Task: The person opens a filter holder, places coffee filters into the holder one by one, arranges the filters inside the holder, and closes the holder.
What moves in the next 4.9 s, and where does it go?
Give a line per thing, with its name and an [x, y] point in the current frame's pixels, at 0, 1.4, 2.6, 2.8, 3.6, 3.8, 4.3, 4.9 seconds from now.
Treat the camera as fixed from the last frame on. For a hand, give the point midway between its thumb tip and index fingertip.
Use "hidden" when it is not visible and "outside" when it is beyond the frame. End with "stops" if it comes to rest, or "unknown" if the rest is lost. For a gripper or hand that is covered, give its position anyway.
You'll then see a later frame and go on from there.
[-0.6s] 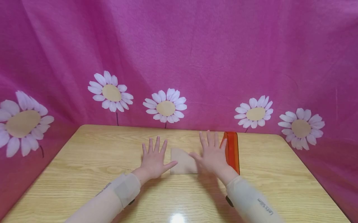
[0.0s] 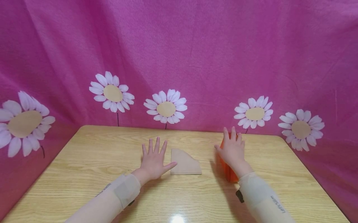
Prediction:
orange filter holder with translucent lid: [229, 166] [230, 168] [208, 176] [204, 176] [196, 174] [194, 174] [191, 173] [186, 171]
right hand: [221, 135] [224, 150] [204, 162] [200, 162] [194, 161] [193, 161] [194, 159] [193, 156]

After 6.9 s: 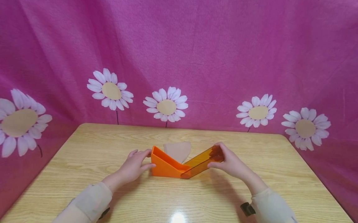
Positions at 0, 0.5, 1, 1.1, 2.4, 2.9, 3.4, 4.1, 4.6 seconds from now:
brown paper coffee filter: [178, 151] [178, 151] [178, 151] [177, 151] hidden hidden hidden [224, 167] [226, 165]
left hand: [160, 158] [159, 157] [159, 157] [159, 157] [159, 158] [160, 156] [162, 153] [164, 151] [166, 152]
right hand: [210, 155] [217, 153] [192, 157] [191, 157] unknown

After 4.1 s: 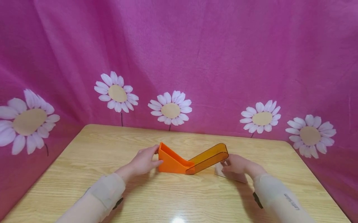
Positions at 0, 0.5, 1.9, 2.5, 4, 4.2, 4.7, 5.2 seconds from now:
brown paper coffee filter: [227, 171] [229, 169] [241, 160] [248, 143] [198, 128] [193, 131] [186, 139] [182, 146]
right hand: [222, 165] [234, 164] [247, 155] [254, 139] [209, 127] [204, 130] [196, 136] [191, 141]

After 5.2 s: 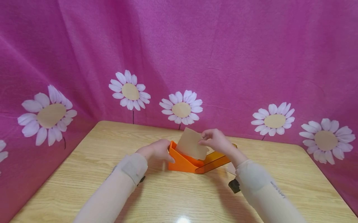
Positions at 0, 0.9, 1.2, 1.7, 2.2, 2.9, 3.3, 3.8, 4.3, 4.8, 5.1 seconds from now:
brown paper coffee filter: [192, 145] [187, 151] stops
brown paper coffee filter: [231, 169] [231, 169] [231, 169] [231, 169] [231, 169] [231, 169] [241, 167] [241, 165] [246, 163] [252, 162] [254, 159]
right hand: [201, 141] [194, 148] [193, 150] [191, 152] [208, 134] [243, 153] [246, 164] [247, 162] [251, 161] [255, 157] [257, 155]

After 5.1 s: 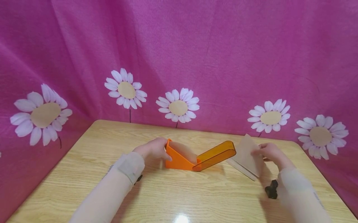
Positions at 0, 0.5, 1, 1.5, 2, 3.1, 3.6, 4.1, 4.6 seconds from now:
brown paper coffee filter: [247, 155] [252, 142] [252, 133] [246, 124] [239, 121] [200, 132] [195, 137] [191, 141] [187, 147]
right hand: [253, 152] [257, 137] [255, 131] [251, 122] [245, 117] [209, 129] [203, 134] [198, 136] [192, 142]

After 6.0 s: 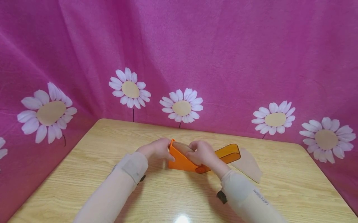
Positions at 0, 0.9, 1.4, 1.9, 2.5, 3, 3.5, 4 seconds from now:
brown paper coffee filter: [248, 165] [248, 165] [242, 162] [247, 158] [253, 153] [251, 139] [242, 127] [231, 123]
right hand: [189, 151] [243, 145] [248, 162] unknown

